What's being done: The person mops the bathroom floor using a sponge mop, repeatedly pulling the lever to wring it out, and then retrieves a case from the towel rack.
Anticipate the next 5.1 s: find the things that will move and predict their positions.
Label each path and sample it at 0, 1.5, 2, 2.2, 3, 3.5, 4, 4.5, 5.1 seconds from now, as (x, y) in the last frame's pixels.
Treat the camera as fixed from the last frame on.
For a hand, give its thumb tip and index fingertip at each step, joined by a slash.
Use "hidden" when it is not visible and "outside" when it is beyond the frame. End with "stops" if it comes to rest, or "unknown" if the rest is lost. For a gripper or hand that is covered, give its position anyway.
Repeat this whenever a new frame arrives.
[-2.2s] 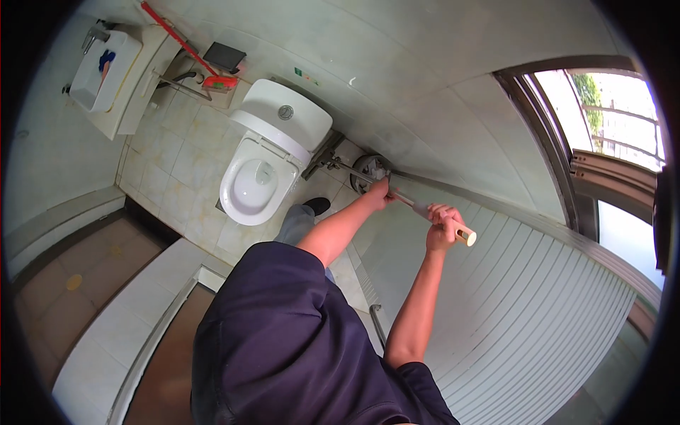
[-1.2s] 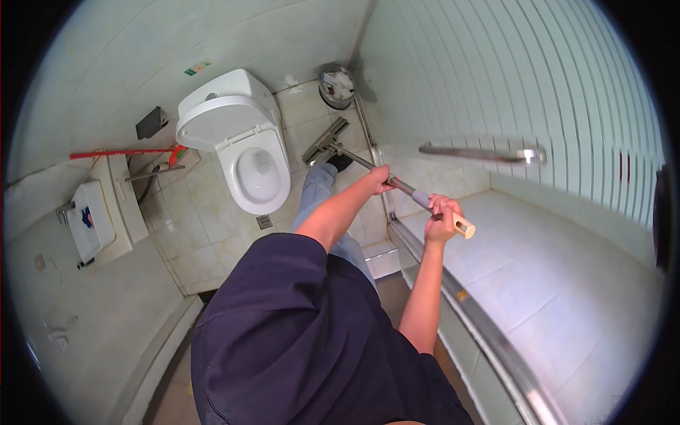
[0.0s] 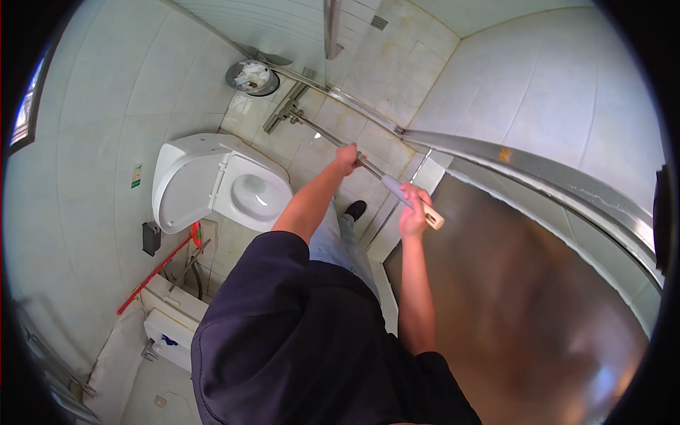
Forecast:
sponge mop with metal handle: (340, 146) (361, 319) (326, 320) (325, 317) (307, 335) (312, 309) (305, 341) (287, 335) (309, 280)
left hand: (355, 144)/(358, 148) (359, 302)/(357, 302) (325, 317)/(323, 317) (321, 316)/(317, 316) (303, 338)/(304, 338) (300, 310)/(300, 310) (295, 325)/(294, 323) (287, 344)/(285, 348) (312, 265)/(308, 270)
right hand: (414, 192)/(411, 196) (364, 392)/(365, 384) (308, 378)/(313, 375) (307, 360)/(312, 356) (289, 386)/(296, 381) (290, 341)/(300, 334) (288, 365)/(288, 365) (276, 388)/(275, 389) (290, 324)/(287, 323)

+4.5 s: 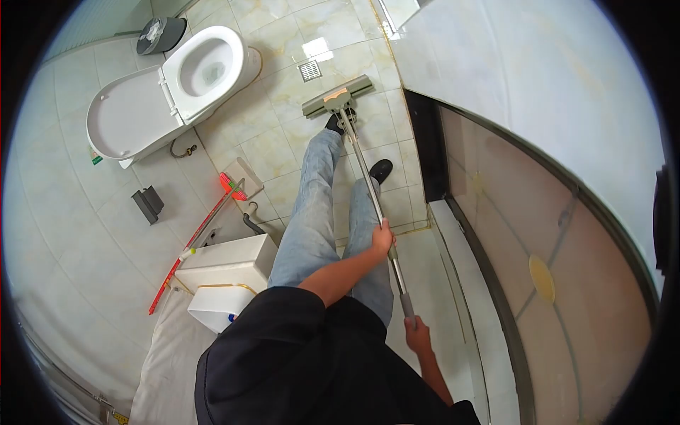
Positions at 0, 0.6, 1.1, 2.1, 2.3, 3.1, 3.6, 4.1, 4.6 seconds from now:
sponge mop with metal handle: (372, 195) (299, 55) (350, 114) (348, 48) (333, 18) outside outside outside outside
left hand: (386, 216)/(390, 228) (301, 49)/(309, 63) (359, 121)/(354, 129) (361, 60)/(358, 74) (344, 25)/(345, 40) outside/(333, 5) outside outside outside
right hand: (407, 319)/(411, 322) (320, 136)/(324, 148) (376, 227)/(377, 224) (387, 161)/(384, 182) (372, 111)/(360, 124) (352, 50)/(336, 59) (349, 37)/(334, 48) (355, 35)/(341, 47) (381, 29)/(367, 43)

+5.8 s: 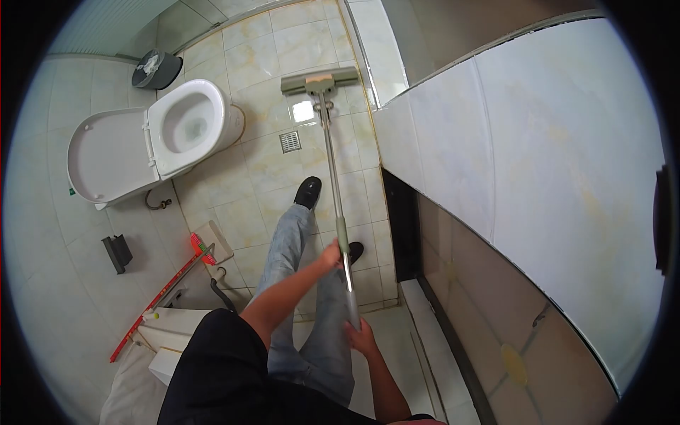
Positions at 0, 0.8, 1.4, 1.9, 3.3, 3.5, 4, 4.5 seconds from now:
sponge mop with metal handle: (337, 197) (298, 66) (361, 252) (377, 307) (194, 243) (193, 239) (185, 227) (155, 231)
left hand: (337, 235)/(347, 250) (272, 146)/(270, 155) (367, 292)/(378, 279) (402, 343)/(406, 338) (218, 252)/(214, 250) (211, 249)/(207, 246) (201, 229)/(197, 225) (183, 224)/(176, 224)
right hand: (346, 323)/(348, 322) (311, 148)/(317, 160) (379, 362)/(383, 365) (448, 416)/(451, 408) (252, 313)/(255, 300) (251, 300)/(253, 287) (231, 251)/(235, 232) (184, 237)/(189, 214)

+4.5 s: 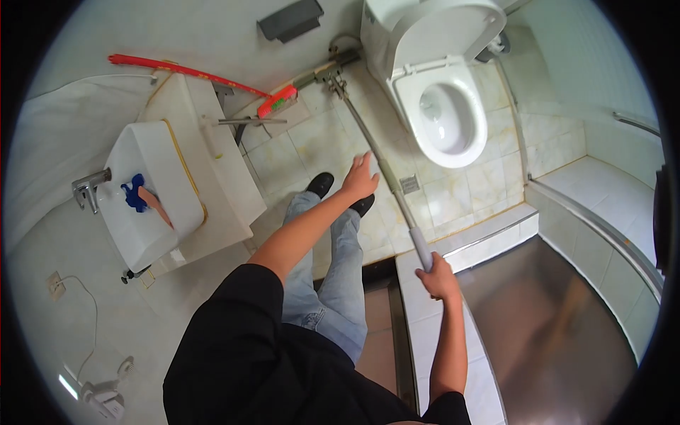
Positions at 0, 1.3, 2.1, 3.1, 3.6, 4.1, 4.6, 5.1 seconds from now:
sponge mop with metal handle: (380, 159) (378, 231) (339, 298) (346, 267) (342, 262) (340, 248) (354, 256) (353, 256)
left hand: (377, 175)/(370, 155) (250, 272)/(251, 269) (325, 241)/(317, 244) (373, 243)/(367, 240) (367, 246)/(363, 240) (393, 222)/(392, 213) (404, 210)/(401, 212) (397, 211)/(397, 211)
right hand: (419, 271)/(430, 261) (401, 302)/(404, 299) (306, 390)/(308, 392) (289, 340)/(291, 343) (287, 316)/(285, 321) (287, 309)/(285, 313) (282, 310)/(280, 315) (280, 308)/(279, 313)

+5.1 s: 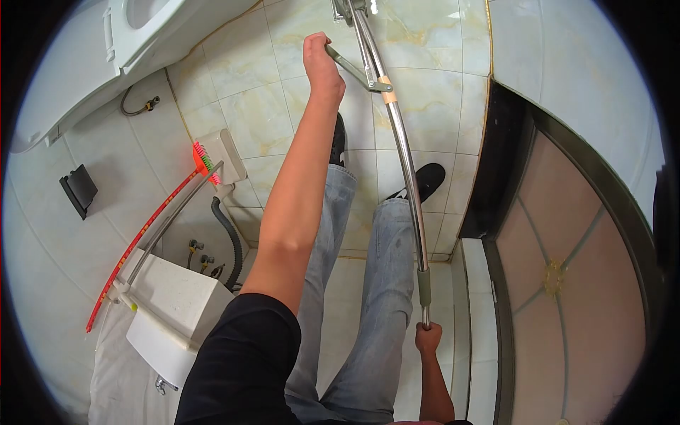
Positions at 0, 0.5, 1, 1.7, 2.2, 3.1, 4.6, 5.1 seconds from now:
sponge mop with metal handle: (407, 170) (407, 170) (404, 161) (400, 164) (399, 166) (400, 168) (417, 245) (412, 233)
left hand: (323, 36)/(327, 37) (309, 44)/(312, 44) (300, 63)/(302, 61) (294, 88)/(296, 86) (294, 97)/(295, 97) (306, 121)/(308, 118) (423, 179)/(413, 192) (418, 201)/(410, 210)
right hand: (420, 324)/(424, 333) (416, 327)/(418, 336) (412, 328)/(414, 338) (414, 334)/(415, 345) (412, 336)/(414, 346) (413, 343)/(416, 355) (391, 417)/(396, 420) (394, 409)/(397, 413)

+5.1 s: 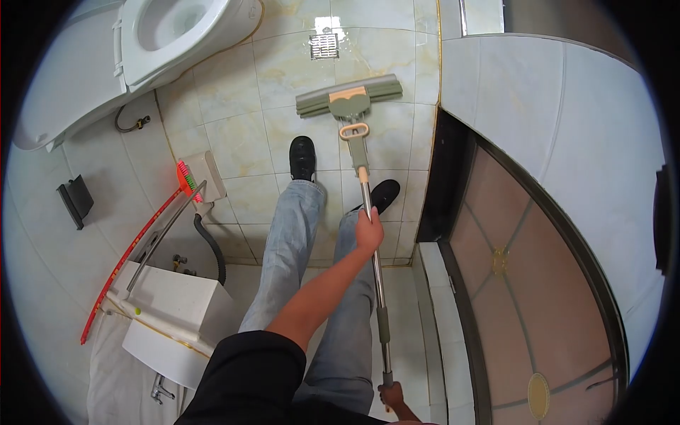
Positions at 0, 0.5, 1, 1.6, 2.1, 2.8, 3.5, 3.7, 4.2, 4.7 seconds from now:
sponge mop with metal handle: (373, 234) (374, 204) (372, 189) (373, 186) (373, 184) (344, 77) (360, 41) (400, 170) (397, 315) (208, 241)
left hand: (376, 208)/(370, 216) (377, 179)/(371, 189) (374, 171)/(369, 182) (375, 165)/(371, 176) (374, 159)/(370, 170) (335, 52)/(348, 59) (284, 201)/(281, 205) (336, 219)/(332, 217) (414, 298)/(418, 307) (239, 220)/(245, 223)
right hand: (378, 388)/(381, 391) (391, 375)/(395, 378) (389, 369)/(392, 372) (392, 365)/(395, 368) (391, 360)/(393, 363) (341, 234)/(353, 252) (367, 186)/(376, 196) (408, 321)/(414, 313) (441, 423)/(452, 413) (322, 388)/(332, 369)

